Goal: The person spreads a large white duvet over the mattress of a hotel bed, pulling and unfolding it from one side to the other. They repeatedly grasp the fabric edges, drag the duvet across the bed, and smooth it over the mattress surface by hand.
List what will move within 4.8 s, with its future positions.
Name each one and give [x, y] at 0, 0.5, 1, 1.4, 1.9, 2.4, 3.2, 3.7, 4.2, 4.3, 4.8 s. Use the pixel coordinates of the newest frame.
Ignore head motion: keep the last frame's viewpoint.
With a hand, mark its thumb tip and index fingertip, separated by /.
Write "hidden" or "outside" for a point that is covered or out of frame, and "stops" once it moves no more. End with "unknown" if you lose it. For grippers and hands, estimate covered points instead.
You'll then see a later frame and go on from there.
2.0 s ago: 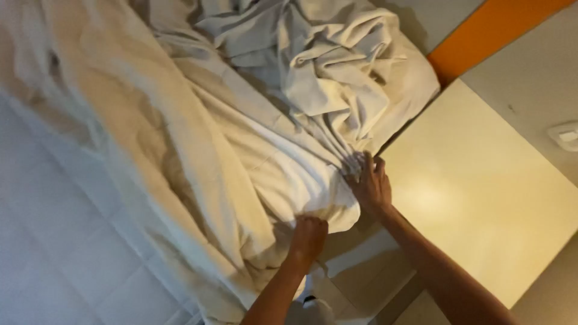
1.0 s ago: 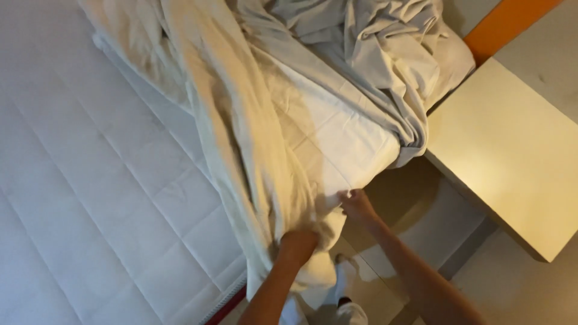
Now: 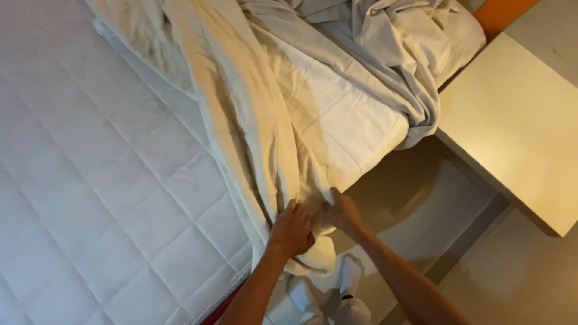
white quilted duvet: [257, 122] [255, 118] [237, 120] [230, 113] [219, 123] [254, 127] [256, 130] [260, 133] [268, 139] [264, 136] [260, 139]
left hand: [309, 231]/[302, 224] [305, 233]/[303, 224] [249, 241]/[249, 213] [240, 221]/[246, 202] [187, 206]/[187, 204] [266, 267]/[278, 237] [280, 252]/[284, 240] [262, 229]/[264, 223] [257, 234]/[258, 218] [258, 233]/[258, 216] [279, 243]/[285, 220]
right hand: [323, 205]/[329, 193] [342, 179]/[355, 165] [296, 224]/[303, 199] [274, 242]/[285, 211] [236, 203]/[239, 178] [283, 243]/[310, 220] [315, 222]/[316, 214] [301, 256]/[307, 215] [306, 212]/[319, 199] [308, 219]/[315, 208] [278, 254]/[283, 244]

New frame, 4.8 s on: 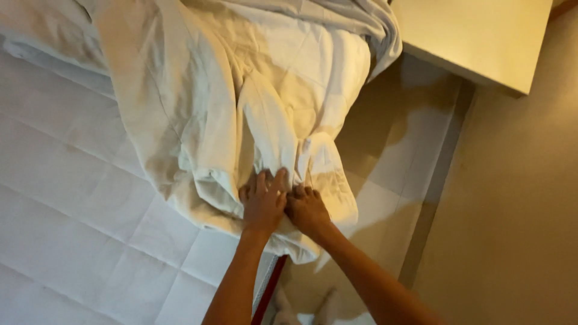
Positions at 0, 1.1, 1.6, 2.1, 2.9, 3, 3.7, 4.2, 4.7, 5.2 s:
white quilted duvet: [217, 99] [235, 140] [238, 150] [243, 164] [244, 133] [244, 135] [239, 120] [217, 111] [238, 120] [238, 125]
left hand: [284, 195]/[281, 171] [285, 191]/[279, 192] [276, 184]/[266, 190] [275, 195]/[255, 183] [275, 207]/[280, 201] [274, 210]/[282, 205] [302, 162]/[282, 147] [297, 162]/[292, 157] [293, 165]/[284, 152] [270, 170]/[260, 153]
right hand: [288, 206]/[289, 196] [293, 190]/[294, 183] [306, 184]/[303, 178] [291, 209]/[283, 194] [332, 137]/[333, 133] [348, 128]/[350, 123] [343, 116]/[342, 112] [328, 127]/[347, 102] [300, 149]/[306, 141] [301, 153]/[302, 129]

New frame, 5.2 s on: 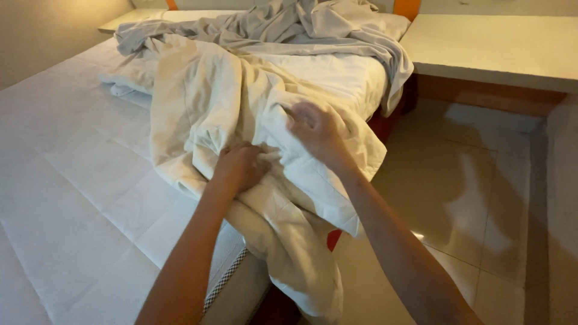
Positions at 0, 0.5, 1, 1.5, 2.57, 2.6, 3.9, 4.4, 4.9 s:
white quilted duvet: [239, 108] [242, 107] [231, 112] [243, 68] stops
left hand: [269, 166]/[262, 153] [218, 132]/[205, 126] [237, 149]/[214, 123] [145, 90]/[119, 51] unknown
right hand: [290, 127]/[293, 109] [265, 164]/[271, 130] [255, 156]/[266, 124] [187, 81]/[219, 52] unknown

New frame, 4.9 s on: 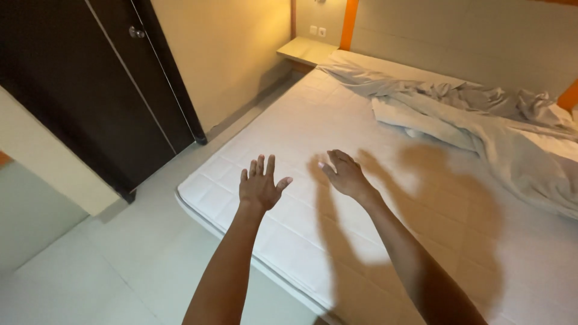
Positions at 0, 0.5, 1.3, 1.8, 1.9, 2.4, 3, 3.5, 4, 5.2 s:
light grey bed sheet: [461, 95] [461, 95] [461, 95] [461, 95] [461, 95] [461, 95] [461, 95] [461, 95] [461, 95] [367, 103]
left hand: [290, 181]/[271, 158] [231, 136]/[224, 118] [214, 106]/[216, 92] [227, 86]/[232, 74] [232, 85]/[238, 73] [248, 71]/[257, 61] [274, 55]/[282, 48] [299, 54]/[309, 47] [315, 64]/[326, 61] [331, 97]/[334, 97]
right hand: [321, 167]/[331, 154] [245, 127]/[260, 120] [230, 98]/[247, 95] [241, 85]/[258, 86] [242, 85]/[259, 85] [258, 78]/[273, 81] [287, 69]/[300, 72] [310, 66]/[321, 71] [316, 76]/[325, 82] [330, 106]/[333, 117]

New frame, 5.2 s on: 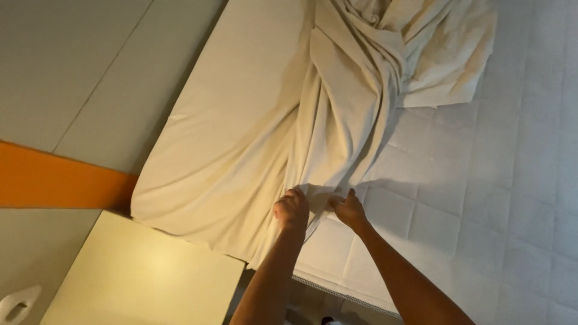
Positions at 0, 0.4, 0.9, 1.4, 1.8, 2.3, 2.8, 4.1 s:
white quilted duvet: [438, 50] [438, 50] [438, 56] [420, 63] [425, 55] [412, 61] [410, 63] [415, 82]
light grey bed sheet: [334, 113] [329, 108] [320, 109] [305, 108] [304, 97] [286, 88] [269, 103] [269, 103]
left hand: [300, 200]/[292, 194] [293, 201]/[289, 191] [229, 196]/[224, 194] [283, 186]/[283, 161] [248, 172]/[247, 174] [219, 171]/[205, 153] [336, 191]/[316, 159] [319, 191]/[292, 168]
right hand: [329, 198]/[350, 186] [312, 198]/[335, 175] [308, 200]/[327, 175] [307, 204]/[308, 180] [313, 204]/[312, 184] [326, 186]/[329, 172] [359, 174]/[347, 163] [344, 175]/[333, 156]

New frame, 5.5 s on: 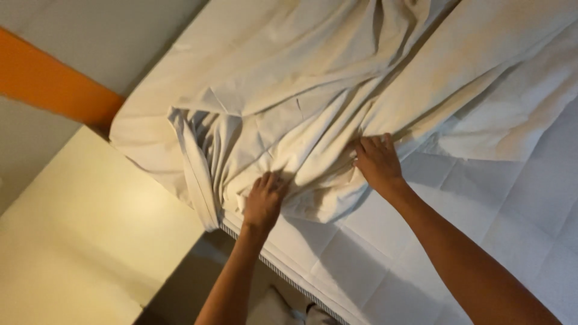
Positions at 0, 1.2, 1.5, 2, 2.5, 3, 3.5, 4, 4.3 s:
white quilted duvet: [443, 90] [433, 110] [438, 124] [434, 132] [458, 133] [484, 125] [492, 116] [493, 89] [495, 87]
left hand: [275, 191]/[285, 177] [253, 197]/[257, 178] [245, 204]/[254, 189] [279, 240]/[271, 210] [327, 257]/[313, 227] [389, 242]/[388, 214] [409, 205]/[427, 185] [365, 165]/[367, 148] [406, 150]/[387, 113]
right hand: [357, 162]/[358, 138] [278, 219]/[288, 215] [276, 246]/[282, 246] [351, 200]/[335, 174] [388, 202]/[401, 196] [435, 216]/[420, 173] [456, 204]/[449, 171] [445, 165]/[445, 122] [450, 137]/[444, 90]

